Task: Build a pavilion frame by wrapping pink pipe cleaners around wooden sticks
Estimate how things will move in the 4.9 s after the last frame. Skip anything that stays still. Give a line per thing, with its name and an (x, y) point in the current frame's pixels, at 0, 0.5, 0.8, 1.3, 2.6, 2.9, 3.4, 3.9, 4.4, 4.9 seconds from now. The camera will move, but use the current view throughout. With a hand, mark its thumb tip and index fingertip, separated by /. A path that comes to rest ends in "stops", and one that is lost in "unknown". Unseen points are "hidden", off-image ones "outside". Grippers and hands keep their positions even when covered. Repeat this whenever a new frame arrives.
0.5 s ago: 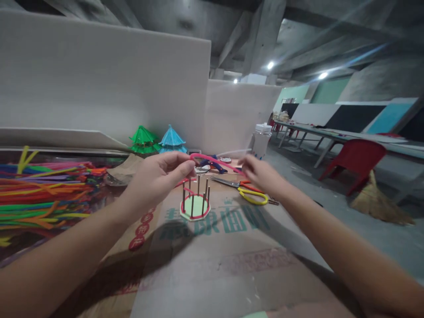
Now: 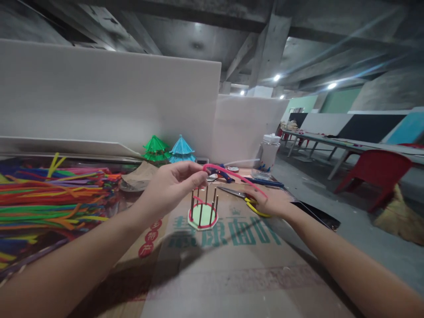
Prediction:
long pink pipe cleaner: (232, 174) (185, 125) (199, 149) (223, 173) (223, 175) (219, 184) (220, 195) stops
short pink pipe cleaner piece: hidden hidden hidden hidden (206, 173) (196, 164) (192, 158) (189, 154) (183, 154) hidden
scissors with yellow and red handles: (248, 200) (256, 184) (247, 192) (241, 203) (240, 193) (239, 201) (236, 208) stops
blue hot glue gun: (219, 173) (219, 173) (219, 173) (219, 173) (219, 173) (219, 173) (219, 173) (215, 170) (225, 166) (228, 180)
left hand: (209, 173)/(206, 180) (169, 134)/(167, 141) (189, 151)/(185, 159) (207, 172)/(202, 180) (205, 175)/(203, 181) (197, 169)/(193, 169) (192, 165)/(195, 161) (189, 161)/(194, 157) (181, 161)/(189, 156) (193, 188)/(197, 192)
right hand: (249, 201)/(242, 193) (247, 189)/(245, 180) (238, 205)/(236, 194) (234, 221)/(225, 204) (224, 200)/(230, 188) (233, 203)/(232, 195) (233, 200)/(230, 189) (215, 176)/(219, 173) (226, 175)/(222, 172) (233, 186)/(233, 190)

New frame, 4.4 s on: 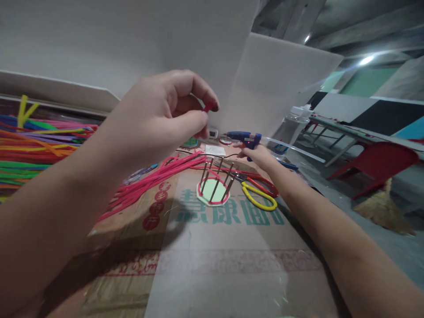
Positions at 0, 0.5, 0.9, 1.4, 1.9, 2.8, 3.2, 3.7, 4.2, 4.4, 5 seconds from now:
short pink pipe cleaner piece: (208, 107) hidden hidden hidden hidden hidden hidden hidden hidden hidden (207, 155)
blue hot glue gun: (245, 139) (276, 153) (272, 164) (268, 166) (267, 165) (262, 164) (261, 163) (260, 163) (260, 163) (257, 164) (262, 162)
left hand: (204, 118)/(216, 112) (211, 161)/(213, 166) (213, 174)/(213, 179) (211, 173)/(206, 178) (208, 173)/(205, 176) (209, 173)/(205, 176) (209, 172)/(204, 176) (208, 172)/(204, 175) (209, 172)/(202, 176) (209, 172)/(204, 176) (200, 166)/(196, 174)
right hand: (240, 150)/(234, 146) (260, 163)/(254, 167) (256, 173)/(240, 159) (252, 178)/(238, 161) (250, 178)/(238, 163) (247, 177)/(238, 163) (246, 178)/(240, 166) (246, 178)/(240, 164) (247, 178)/(239, 165) (246, 179)/(241, 168) (253, 174)/(240, 163)

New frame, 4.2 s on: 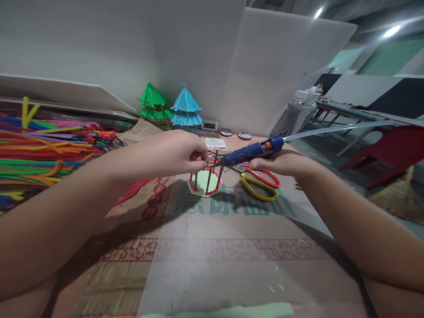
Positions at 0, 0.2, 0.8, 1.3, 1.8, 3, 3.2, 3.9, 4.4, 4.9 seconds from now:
short pink pipe cleaner piece: hidden hidden (202, 147) (202, 148) (193, 123) (207, 142) (212, 142) (207, 150) (202, 165) (202, 167)
blue hot glue gun: (253, 151) (251, 153) (256, 150) (255, 150) (237, 126) (222, 131) stops
left hand: (203, 163)/(198, 168) (203, 164)/(200, 168) (194, 158)/(192, 166) (194, 158)/(192, 167) (188, 128)/(198, 129) (208, 146)/(219, 119) (209, 146)/(223, 121) (208, 146)/(222, 123) (200, 168)/(200, 168) (197, 167)/(197, 168)
right hand: (242, 168)/(236, 156) (242, 169)/(239, 159) (248, 163)/(236, 154) (248, 163)/(247, 163) (231, 132)/(232, 135) (227, 132)/(216, 141) (234, 133)/(227, 140) (220, 145)/(217, 155) (210, 160)/(209, 166) (207, 161)/(209, 167)

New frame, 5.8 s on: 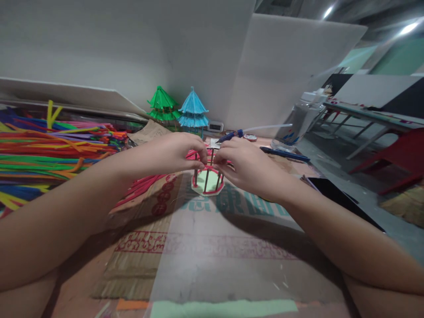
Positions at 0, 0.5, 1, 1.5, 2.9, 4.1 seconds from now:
blue hot glue gun: (231, 135) (231, 135) (231, 135) (231, 135) (272, 133) (264, 155)
left hand: (204, 165)/(203, 167) (204, 165)/(203, 167) (208, 167)/(210, 162) (216, 151)/(208, 154) (221, 170)/(216, 164) (219, 165)/(212, 165)
right hand: (213, 163)/(215, 170) (215, 163)/(215, 170) (227, 145)/(228, 149) (239, 154)/(243, 158) (252, 145)/(252, 145) (255, 168)/(253, 165)

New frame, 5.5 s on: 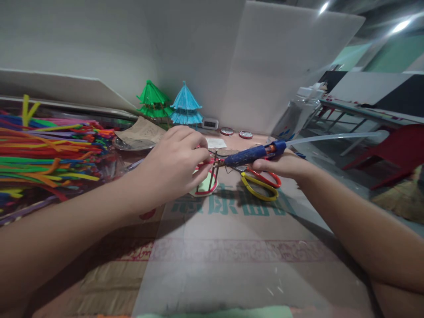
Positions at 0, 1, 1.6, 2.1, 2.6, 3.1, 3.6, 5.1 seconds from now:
short pink pipe cleaner piece: hidden (204, 161) (204, 161) (204, 161) (204, 161) (207, 169) hidden hidden
blue hot glue gun: (256, 154) (263, 133) (232, 133) stops
left hand: (210, 164)/(203, 166) (202, 140)/(204, 137) (186, 126)/(181, 133) unknown
right hand: (248, 168)/(246, 160) (265, 134)/(251, 145) (227, 135)/(229, 135) (238, 150)/(240, 145) (220, 172)/(215, 168) (216, 181)/(214, 187) (212, 189)/(212, 194) (212, 191)/(212, 197)

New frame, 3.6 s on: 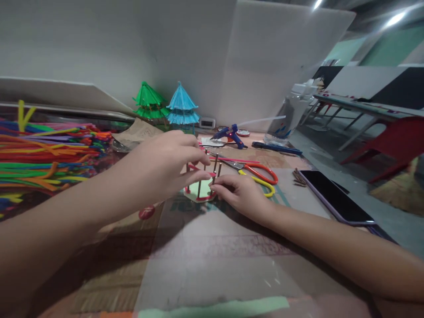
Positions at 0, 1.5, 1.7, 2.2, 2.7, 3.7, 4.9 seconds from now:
left hand: (208, 169)/(204, 168) (209, 169)/(206, 175) (206, 164)/(209, 168) (204, 167)/(211, 170) (208, 172)/(213, 174) (197, 170)/(200, 168) (184, 172)/(186, 147)
right hand: (210, 187)/(210, 192) (210, 189)/(210, 194) (210, 189)/(211, 195) (211, 190)/(213, 196) (211, 190)/(212, 195) (207, 161)/(201, 167) (217, 154)/(207, 153)

